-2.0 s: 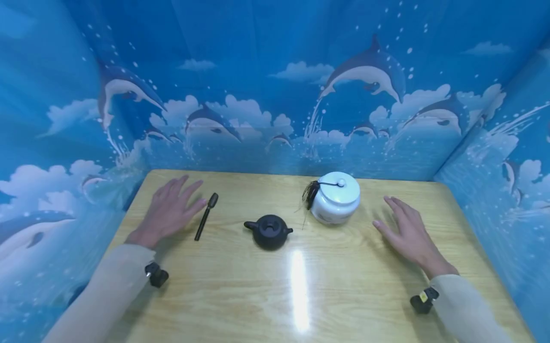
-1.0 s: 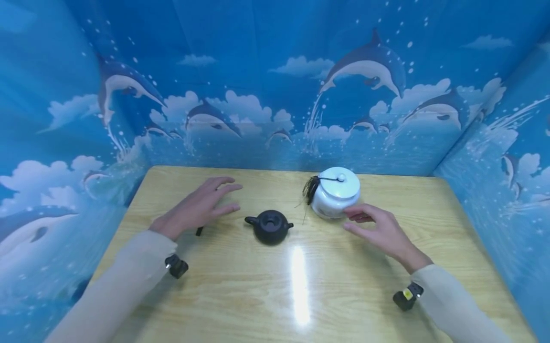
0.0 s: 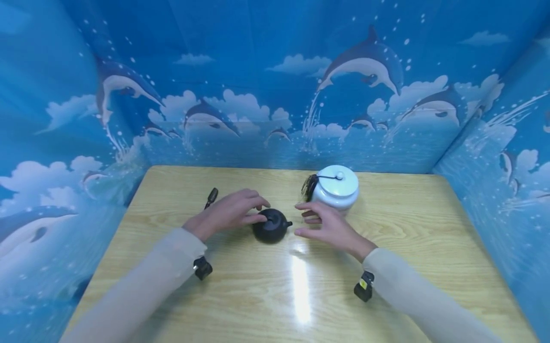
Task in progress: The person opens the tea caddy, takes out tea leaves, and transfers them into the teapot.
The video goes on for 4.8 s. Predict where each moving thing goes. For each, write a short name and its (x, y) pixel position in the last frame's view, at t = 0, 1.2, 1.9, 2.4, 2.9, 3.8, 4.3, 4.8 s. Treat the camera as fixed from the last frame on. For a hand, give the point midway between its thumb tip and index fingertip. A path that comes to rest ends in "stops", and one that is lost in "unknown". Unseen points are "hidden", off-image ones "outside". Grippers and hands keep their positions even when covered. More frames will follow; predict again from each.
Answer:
small black teapot lid: (271, 220) (269, 219) (257, 218) (246, 239) (244, 248) stops
left hand: (267, 215) (268, 220) (261, 223) (242, 241) (239, 249) (261, 223) (279, 203) (293, 191)
right hand: (294, 219) (277, 223) (277, 222) (277, 223) (277, 222) (296, 209) (325, 191) (351, 174)

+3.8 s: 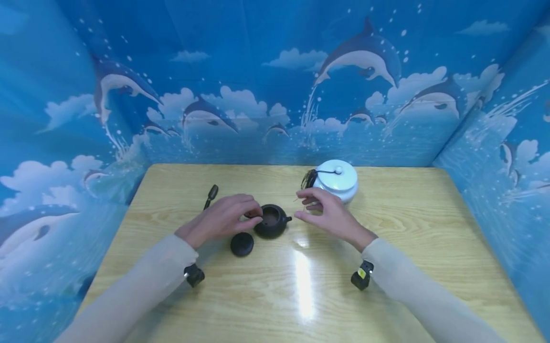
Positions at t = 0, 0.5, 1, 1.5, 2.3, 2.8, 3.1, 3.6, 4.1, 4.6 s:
left hand: (260, 219) (278, 199) (292, 187) (306, 174) (333, 165) (337, 169) (338, 171) (342, 171) stops
right hand: (295, 205) (323, 186) (349, 169) (362, 164) (352, 173) (347, 177) stops

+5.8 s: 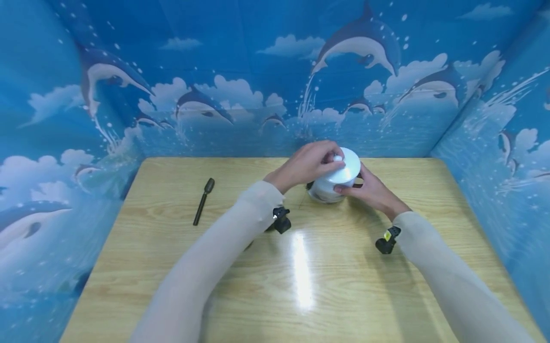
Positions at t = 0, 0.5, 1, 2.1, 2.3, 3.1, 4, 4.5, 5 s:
white tea caddy lid with tassel: (340, 165) (334, 184) (326, 215) (325, 237) stops
left hand: (343, 162) (338, 183) (329, 213) (329, 236) (327, 232) (241, 193) (205, 207) (202, 201) (194, 205)

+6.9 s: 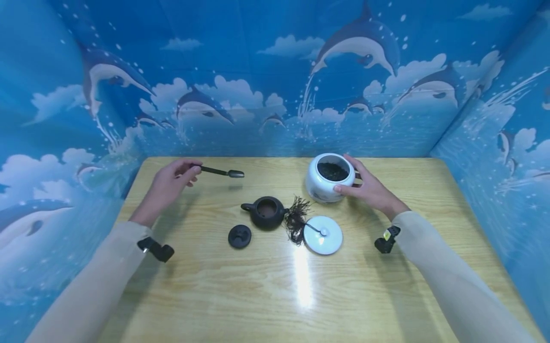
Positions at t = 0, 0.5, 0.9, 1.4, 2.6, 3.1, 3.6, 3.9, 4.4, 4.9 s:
dark long-handled tea spoon: (220, 171) (240, 161) (262, 156) (289, 152) (318, 162) (320, 165) (319, 163) (317, 164) (311, 161) (302, 155)
left hand: (200, 163) (221, 152) (245, 146) (272, 142) (317, 156) (320, 164) (317, 163) (308, 157) (294, 153) (280, 146)

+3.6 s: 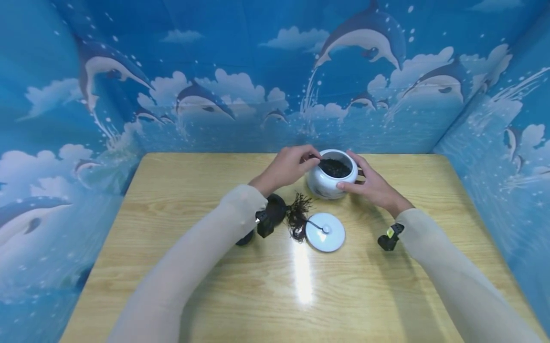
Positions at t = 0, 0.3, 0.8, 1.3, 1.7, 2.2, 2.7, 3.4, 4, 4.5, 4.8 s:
dark long-handled tea spoon: (322, 160) (319, 160) (314, 158) (305, 152) (280, 155) (252, 179) (243, 191) (248, 193) (245, 184) (276, 159) (300, 154)
left hand: (319, 160) (311, 154) (296, 149) (283, 142) (257, 145) (230, 167) (223, 179) (233, 184) (228, 173) (253, 147) (279, 142)

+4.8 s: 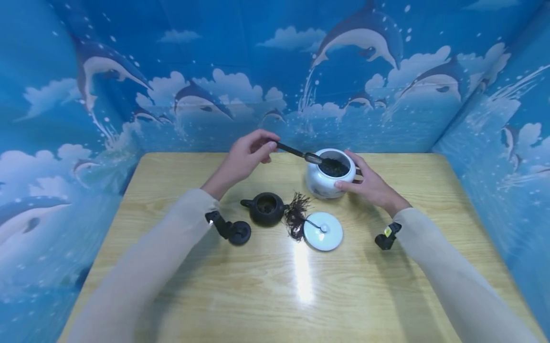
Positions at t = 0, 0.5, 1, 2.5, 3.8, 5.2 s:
dark long-handled tea spoon: (297, 153) (315, 158) (321, 161) (316, 157) (261, 161) (242, 184)
left hand: (277, 142) (308, 149) (320, 160) (300, 147) (238, 151) (228, 174)

